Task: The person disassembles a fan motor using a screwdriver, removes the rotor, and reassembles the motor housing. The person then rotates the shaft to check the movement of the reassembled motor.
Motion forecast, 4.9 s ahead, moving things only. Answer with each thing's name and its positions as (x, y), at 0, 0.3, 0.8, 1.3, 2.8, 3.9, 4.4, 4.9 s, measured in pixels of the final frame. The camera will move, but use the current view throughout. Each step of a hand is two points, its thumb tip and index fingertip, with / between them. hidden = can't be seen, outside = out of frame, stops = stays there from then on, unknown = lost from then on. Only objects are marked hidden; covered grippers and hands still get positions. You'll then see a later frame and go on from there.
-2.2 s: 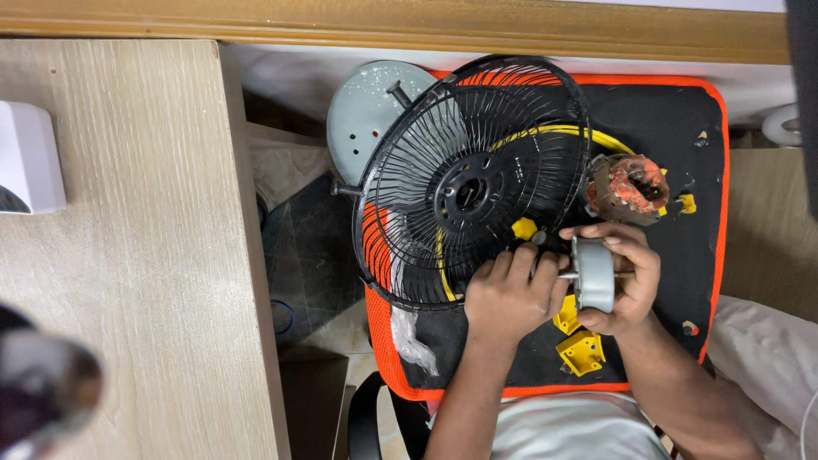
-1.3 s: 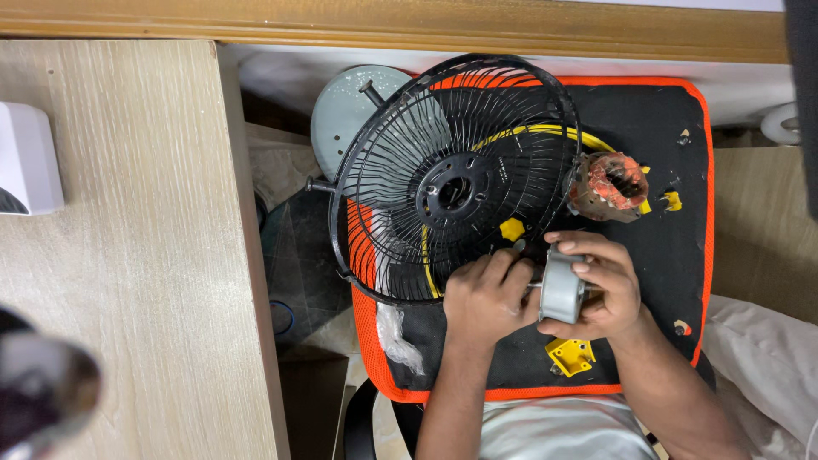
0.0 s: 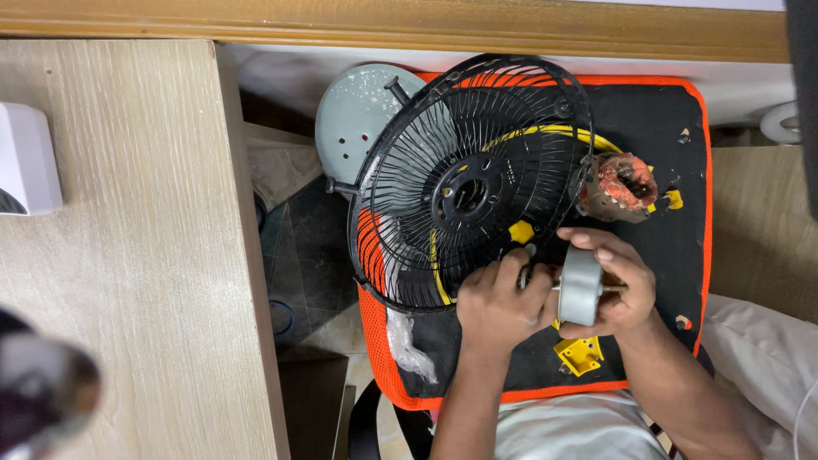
right hand: (562, 338)/(598, 252) (577, 345)/(601, 265) (577, 360)/(614, 274) (577, 351)/(597, 263) (578, 327)/(596, 239) (564, 330)/(592, 244) (574, 335)/(596, 245) (570, 326)/(597, 243)

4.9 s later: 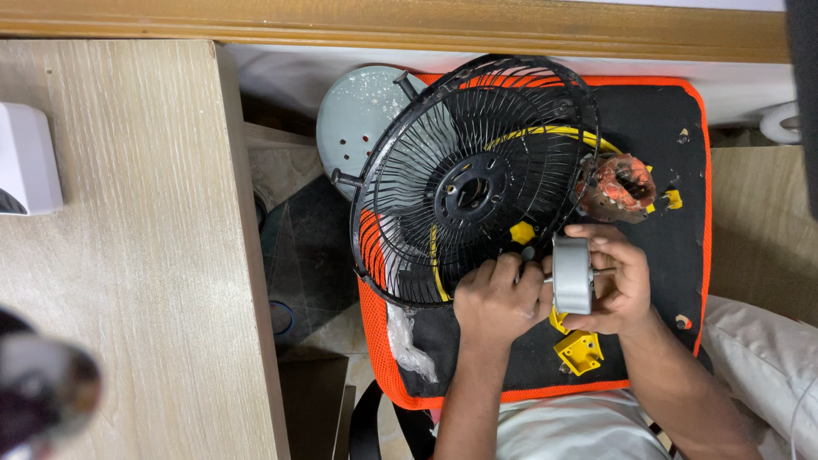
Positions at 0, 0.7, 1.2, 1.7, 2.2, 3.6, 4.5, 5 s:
right hand: (570, 325)/(598, 242) (566, 318)/(593, 250) (563, 316)/(593, 255) (565, 318)/(603, 239) (570, 318)/(603, 242) (577, 322)/(592, 238) (583, 329)/(589, 246) (583, 321)/(587, 256)

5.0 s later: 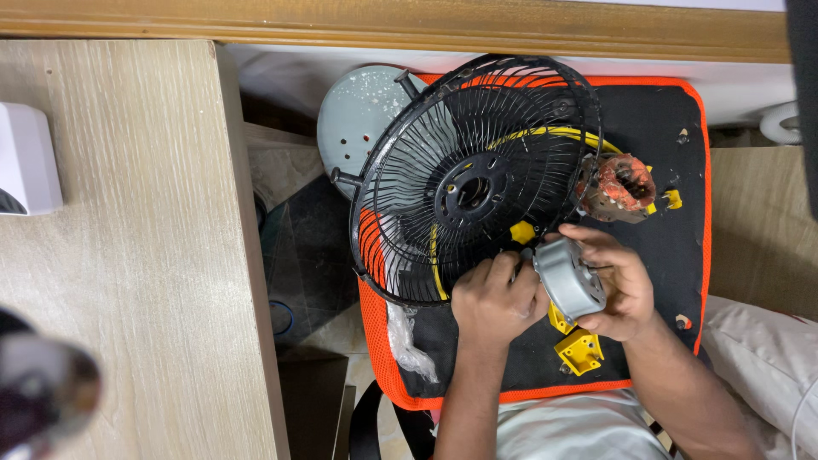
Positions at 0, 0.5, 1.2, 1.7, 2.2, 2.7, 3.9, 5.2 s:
grey motor housing with rotor shaft: (570, 279) (571, 277) (573, 284) (575, 282) (577, 284) (578, 287) stops
left hand: (539, 269)/(525, 270) (533, 270)/(526, 269) (538, 275)/(530, 274) (545, 275)/(532, 274) (553, 282)/(537, 279) (550, 281)/(536, 277) (561, 308)/(557, 298) (564, 298)/(554, 297)
right hand: (583, 320)/(587, 255) (580, 330)/(592, 244) (585, 327)/(593, 253) (581, 334)/(580, 245) (569, 331)/(593, 253) (573, 325)/(595, 261) (558, 339)/(589, 258) (584, 334)/(575, 253)

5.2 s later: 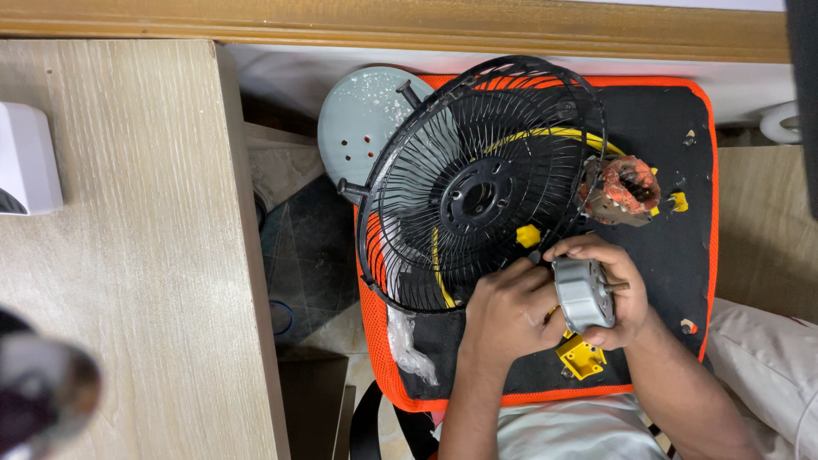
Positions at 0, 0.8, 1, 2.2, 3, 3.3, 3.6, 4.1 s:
grey motor housing with rotor shaft: (583, 294) (586, 289) (585, 286) (576, 272) (576, 268) (570, 268) stops
left hand: (566, 299)/(556, 298) (573, 300)/(563, 278) (573, 299)/(564, 279) (562, 287)/(563, 264) (563, 286)/(561, 259) (562, 285)/(558, 258) (556, 283)/(559, 252) (552, 279)/(550, 264)
right hand: (586, 335)/(577, 254) (591, 331)/(583, 247) (593, 329)/(590, 246) (593, 318)/(607, 236) (592, 310)/(587, 240) (588, 313)/(589, 238) (581, 312)/(597, 240) (574, 322)/(575, 257)

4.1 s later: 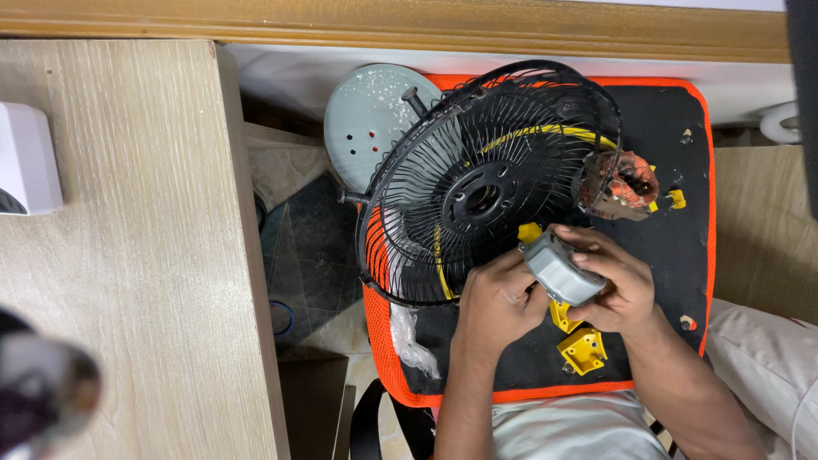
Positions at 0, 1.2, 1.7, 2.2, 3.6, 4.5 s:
grey motor housing with rotor shaft: (562, 268) (560, 268) (556, 269) (566, 297) (576, 305) (591, 303)
left hand: (549, 277)/(548, 263) (546, 277)/(545, 261) (548, 281)/(538, 272) (552, 308)/(544, 290) (561, 307)/(555, 291) (572, 340)/(546, 257)
right hand: (571, 320)/(572, 256) (571, 308)/(591, 233) (552, 291)/(574, 268) (594, 353)/(594, 243) (560, 352)/(567, 266) (582, 337)/(625, 275)

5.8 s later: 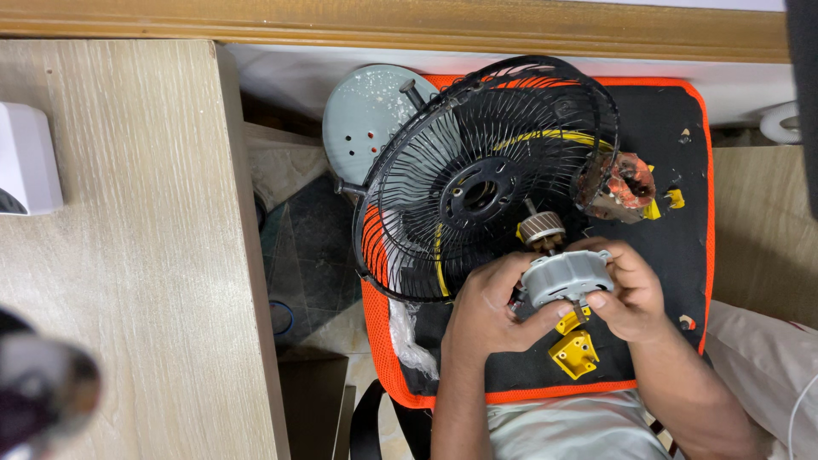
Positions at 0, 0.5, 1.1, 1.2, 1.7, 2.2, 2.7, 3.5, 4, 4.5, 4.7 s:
grey motor housing with rotor shaft: (567, 279) (563, 280) (560, 282) (560, 283) (562, 284) (561, 285) (563, 284) (572, 285) (572, 280) (626, 282) (610, 275)
left hand: (571, 306)/(543, 265) (592, 329)/(542, 266) (588, 333)/(531, 284) (588, 332)/(529, 284) (587, 337)/(533, 284) (565, 316)/(535, 278) (574, 336)/(548, 271) (566, 323)/(556, 258) (568, 326)/(551, 259) (580, 291)/(561, 246) (575, 286)/(572, 247)
right hand: (592, 295)/(585, 255) (580, 300)/(568, 259) (583, 303)/(567, 267) (584, 303)/(567, 267) (584, 308)/(571, 268) (575, 302)/(569, 270) (590, 336)/(570, 257) (585, 334)/(588, 274) (590, 323)/(584, 263) (687, 307)/(628, 265) (677, 282)/(609, 237)

